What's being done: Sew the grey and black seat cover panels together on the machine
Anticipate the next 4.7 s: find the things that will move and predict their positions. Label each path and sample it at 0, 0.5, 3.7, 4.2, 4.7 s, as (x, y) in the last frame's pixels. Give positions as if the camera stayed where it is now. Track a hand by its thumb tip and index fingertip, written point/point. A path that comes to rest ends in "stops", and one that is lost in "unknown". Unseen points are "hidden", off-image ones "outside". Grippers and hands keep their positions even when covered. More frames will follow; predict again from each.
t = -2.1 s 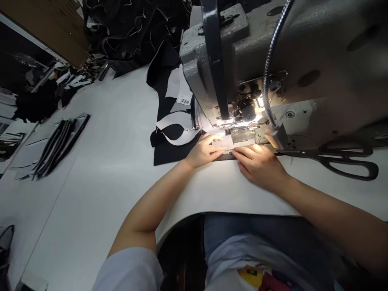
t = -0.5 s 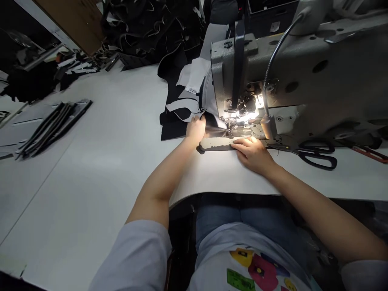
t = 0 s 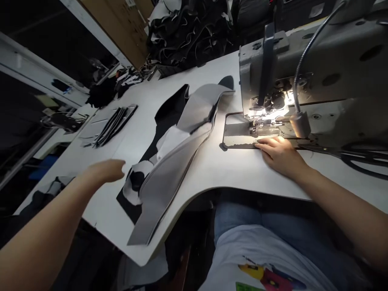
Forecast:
grey and black seat cover: (171, 154) (166, 158) (187, 164) (186, 159) (185, 151)
long white zipper tape: hidden hidden (317, 217) (278, 187) (265, 173)
left hand: (148, 162)/(136, 164) (203, 162)/(205, 161) (275, 186)/(269, 186) (257, 169)/(269, 151) (233, 149)/(246, 137)
right hand: (263, 150)/(255, 146) (251, 155)/(240, 146) (344, 233)/(328, 229) (272, 172)/(265, 161) (253, 153)/(256, 132)

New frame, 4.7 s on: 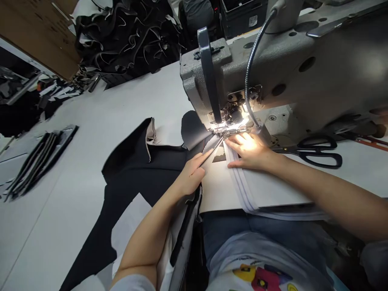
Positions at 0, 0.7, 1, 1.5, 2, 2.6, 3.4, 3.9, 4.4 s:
grey and black seat cover: (145, 184) (149, 185) (150, 185) (153, 185) (157, 181) (164, 181) (161, 178) (162, 177) (161, 185)
long white zipper tape: (241, 184) (238, 184) (237, 183) (241, 187) (248, 183) (251, 186) (251, 184) (247, 184) hidden
left hand: (203, 169)/(215, 151) (224, 177)/(226, 158) (221, 176)/(226, 159) (230, 169)/(225, 153) (224, 159)/(221, 146) (218, 174)/(227, 155) (216, 158)/(222, 145) (213, 148)/(215, 135) (208, 150)/(209, 139)
right hand: (226, 165)/(225, 141) (232, 148)/(226, 141) (228, 146)/(222, 140) (228, 149)/(224, 143) (229, 149)/(221, 143) (231, 152)/(223, 148) (229, 151)/(221, 147) (256, 188)/(267, 203) unknown

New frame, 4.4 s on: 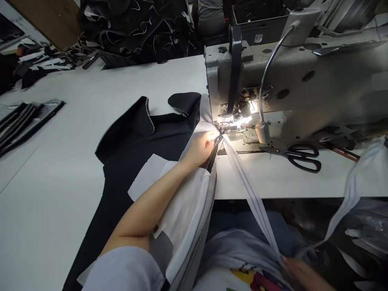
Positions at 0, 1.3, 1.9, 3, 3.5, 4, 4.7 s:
grey and black seat cover: (159, 170) (153, 160) (158, 163) (164, 167) (167, 169) stops
long white zipper tape: hidden (232, 157) (242, 177) (240, 178) (237, 178) (236, 178) (234, 180)
left hand: (209, 142)/(211, 132) (204, 166)/(207, 150) (213, 165)/(222, 148) unknown

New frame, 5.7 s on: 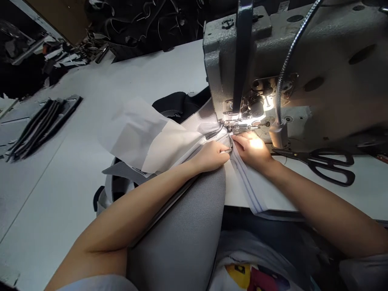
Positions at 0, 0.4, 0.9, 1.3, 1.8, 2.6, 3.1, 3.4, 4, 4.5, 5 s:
grey and black seat cover: (175, 164) (174, 160) (171, 165) (171, 163) (173, 161) (173, 159) (171, 163) (172, 163) (150, 189) (144, 194) (131, 199)
long white zipper tape: (247, 186) (245, 185) (247, 185) (248, 185) (250, 186) (254, 184) (252, 185) (255, 192) (233, 209) (240, 203) (229, 207)
black scissors: (319, 163) (319, 163) (319, 163) (319, 163) (319, 163) (319, 163) (319, 163) (319, 163) (319, 163) (318, 176) (243, 184)
left hand: (225, 156)/(227, 162) (225, 148)/(224, 152) (222, 157)/(225, 154) (225, 150)/(225, 153) (228, 161)/(227, 140) (227, 147)/(229, 140) (227, 149)/(228, 141) (225, 145)/(226, 142) (204, 185)/(204, 177) (220, 180)/(218, 174) (212, 160)/(206, 167)
right hand: (234, 141)/(230, 138) (234, 141)/(228, 135) (236, 141)/(234, 138) (232, 142)/(228, 140) (236, 139)/(234, 137) (236, 141)/(231, 135) (237, 142)/(233, 138) (238, 157)/(234, 153) (299, 168)/(288, 157) (319, 178)/(310, 159) (239, 187)/(235, 172)

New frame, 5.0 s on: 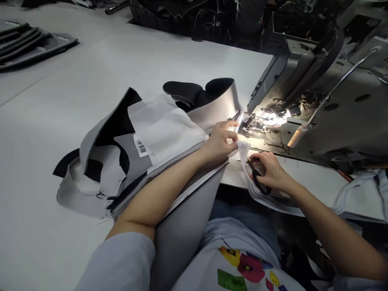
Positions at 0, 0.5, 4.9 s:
grey and black seat cover: (155, 162) (157, 160) (158, 169)
black scissors: (256, 170) (275, 165) (314, 161)
left hand: (242, 143)/(234, 148) (235, 144)/(231, 140) (151, 149)/(154, 144)
right hand: (250, 173)/(248, 160) (270, 167)/(268, 157) (181, 226)/(169, 220)

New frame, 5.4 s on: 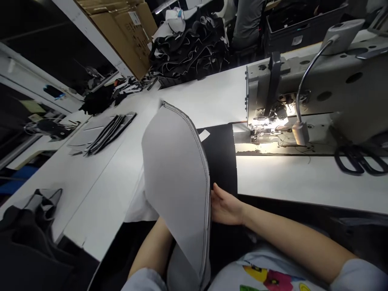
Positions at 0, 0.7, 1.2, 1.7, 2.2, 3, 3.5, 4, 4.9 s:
grey and black seat cover: (181, 186) (193, 187) (201, 181) (198, 181) (198, 183) (213, 193) (215, 190) (217, 189) (222, 186)
right hand: (210, 187)/(196, 198) (225, 172)/(219, 174) (229, 179)/(224, 181) (223, 202)/(209, 204) (237, 197)/(229, 194) (251, 200)/(246, 204) (255, 195)/(249, 203) (255, 207)/(238, 211) (264, 196)/(248, 195)

